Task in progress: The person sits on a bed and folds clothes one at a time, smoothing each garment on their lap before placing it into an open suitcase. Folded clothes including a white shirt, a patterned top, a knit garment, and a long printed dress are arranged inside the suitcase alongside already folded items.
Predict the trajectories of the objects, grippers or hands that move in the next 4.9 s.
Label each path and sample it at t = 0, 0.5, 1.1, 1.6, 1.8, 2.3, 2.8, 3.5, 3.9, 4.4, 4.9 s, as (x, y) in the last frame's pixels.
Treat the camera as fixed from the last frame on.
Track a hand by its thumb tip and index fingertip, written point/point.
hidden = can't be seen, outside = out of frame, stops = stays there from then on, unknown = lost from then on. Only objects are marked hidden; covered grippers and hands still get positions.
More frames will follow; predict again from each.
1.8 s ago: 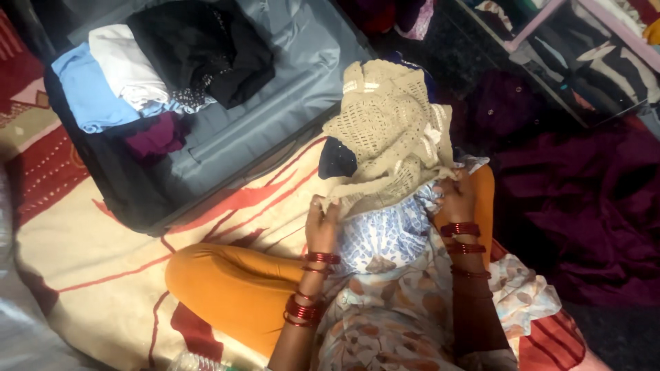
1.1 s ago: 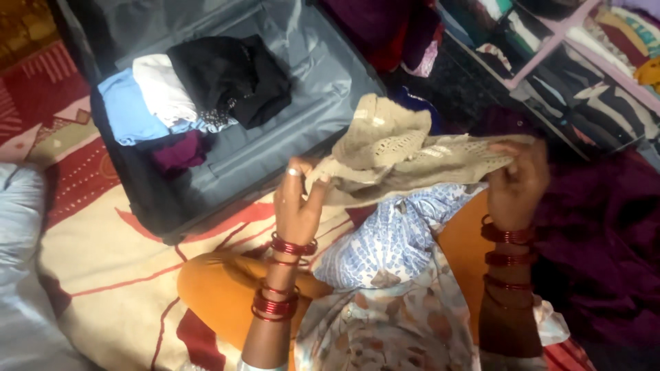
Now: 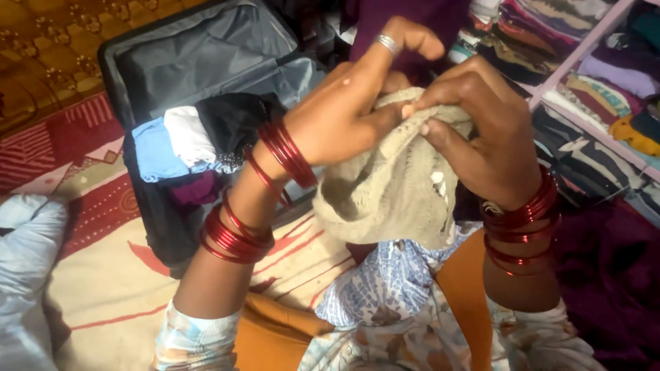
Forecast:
beige knit garment: (392, 180) (398, 135) (398, 153) (421, 140) (437, 140) (483, 142) (409, 232) (403, 222) (393, 212) stops
left hand: (405, 104)/(426, 41) (420, 222)/(385, 182) (365, 241)/(364, 226) (414, 229)/(385, 208) (398, 217)/(381, 199) (379, 151)/(379, 126) (355, 235)/(364, 224) (393, 274)/(388, 262) (381, 253)/(368, 244) (380, 241)/(363, 239) (355, 227)/(363, 221)
right hand: (415, 120)/(422, 100) (431, 82)/(440, 70) (430, 86)/(456, 70) (465, 94)/(499, 80) (498, 93)/(526, 79) (582, 119)/(604, 100) (459, 335)/(457, 306) (451, 283)/(459, 269) (400, 214)/(393, 195) (424, 255)/(399, 231) (412, 246)/(396, 228)

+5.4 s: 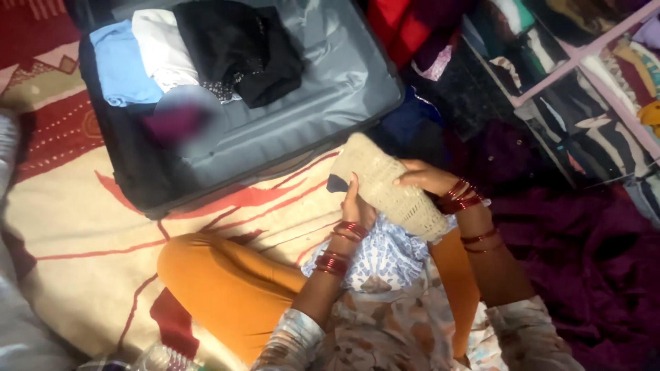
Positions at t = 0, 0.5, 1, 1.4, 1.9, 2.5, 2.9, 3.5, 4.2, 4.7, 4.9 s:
beige knit garment: (387, 188) (378, 185) (351, 169) (328, 71) (284, 36) (258, 48) (251, 47) (252, 63) stops
left hand: (353, 174)/(372, 166) (359, 182)/(364, 168) (334, 156)/(339, 143) (248, 64)/(231, 62) (223, 22)/(194, 35) (191, 24)/(166, 14) (245, 41)/(225, 16) (238, 58)/(219, 29) stops
right hand: (396, 183)/(383, 174) (391, 172)/(385, 166) (365, 161)/(365, 130) (344, 59)/(338, 37) (284, 12)/(280, 3) (255, 27)/(245, 24) (255, 36)/(250, 1) (238, 50)/(225, 29) (239, 45)/(229, 27) stops

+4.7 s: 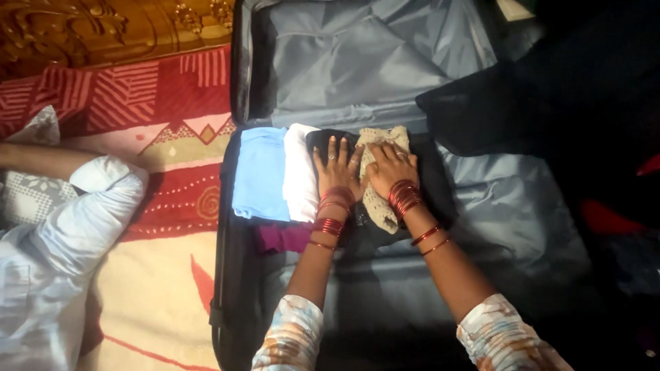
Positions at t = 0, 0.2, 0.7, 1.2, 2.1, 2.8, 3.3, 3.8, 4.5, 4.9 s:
beige knit garment: (382, 175) (382, 175) (387, 175) (398, 209) stops
left hand: (369, 172)/(360, 144) (369, 172)/(360, 143) (378, 167)/(362, 133) (427, 284)/(436, 239) outside outside outside outside outside outside
right hand: (373, 163)/(371, 143) (372, 163)/(370, 142) (374, 158)/(373, 136) (423, 271)/(424, 235) outside outside outside outside outside outside

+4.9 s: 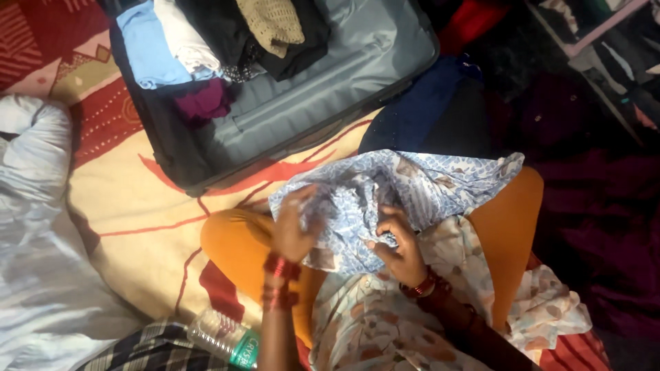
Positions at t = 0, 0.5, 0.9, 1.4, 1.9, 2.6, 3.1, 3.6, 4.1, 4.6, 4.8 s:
blue and white printed garment: (379, 202) (383, 205) (392, 206) (437, 180) (313, 162) (225, 191) (275, 199) (338, 199) (308, 211) (285, 231) (279, 236)
left hand: (320, 220)/(312, 194) (371, 217)/(362, 202) (401, 178)/(389, 161) (422, 154)/(396, 92) (296, 153)/(273, 130) (38, 256)/(44, 193) outside/(5, 216) (165, 276)/(175, 250) (129, 322)/(134, 289) (122, 340)/(122, 308) (111, 348)/(113, 311)
right hand: (372, 244)/(381, 235) (398, 241)/(392, 217) (406, 191)/(417, 161) (476, 112)/(480, 94) (349, 197)/(330, 161) (394, 194)/(384, 181) (526, 102)/(530, 77) (477, 121)/(484, 102) (486, 180)/(487, 158) (432, 161)/(420, 133) (421, 181)/(405, 164)

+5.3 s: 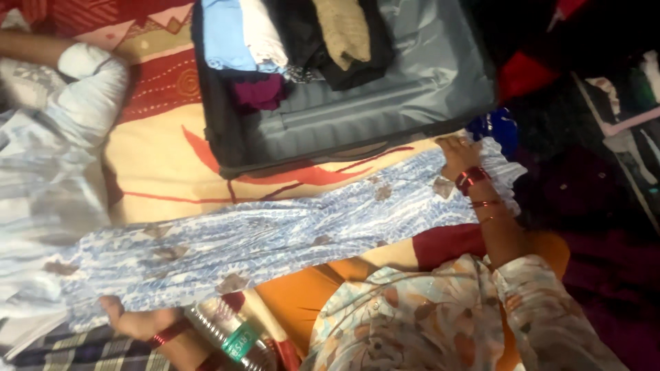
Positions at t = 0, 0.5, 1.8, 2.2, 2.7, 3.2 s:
blue and white printed garment: (289, 233) (294, 236) (300, 233) (306, 230) (311, 227) (303, 236)
left hand: (100, 298)/(107, 260) (111, 292)/(118, 260) (122, 293)/(128, 263) (123, 294)/(130, 263) (116, 292)/(119, 262) (120, 304)/(123, 272)
right hand: (445, 163)/(433, 141) (495, 179)/(496, 171) (483, 167)/(491, 176) (486, 181)/(480, 168) (491, 172)/(508, 173) (489, 153)/(512, 156)

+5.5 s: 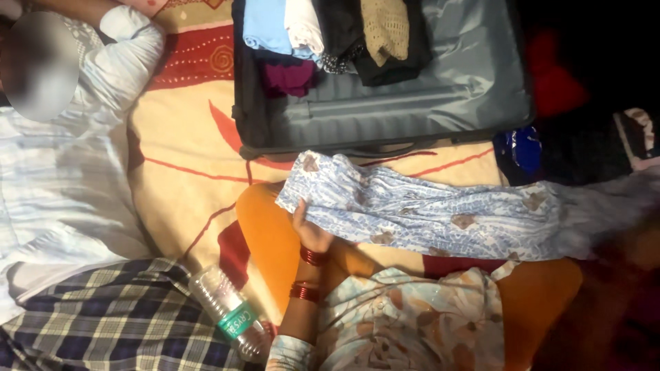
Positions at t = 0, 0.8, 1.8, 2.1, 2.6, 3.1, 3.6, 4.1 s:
blue and white printed garment: (454, 214) (403, 215) (395, 219) (393, 218) (421, 218) stops
left hand: (300, 202)/(314, 184) (304, 231)/(293, 190) (305, 209)/(293, 209) (305, 212)/(292, 200) (372, 213)/(369, 187) (391, 222)/(401, 211) (386, 223)/(394, 214) (364, 217)/(361, 203)
right hand: (623, 226)/outside (336, 215)/(351, 198) (383, 211)/(387, 191) (346, 225)/(349, 198) (388, 215)/(368, 203) (398, 217)/(379, 206) (424, 216)/(416, 212) (378, 216)/(392, 199)

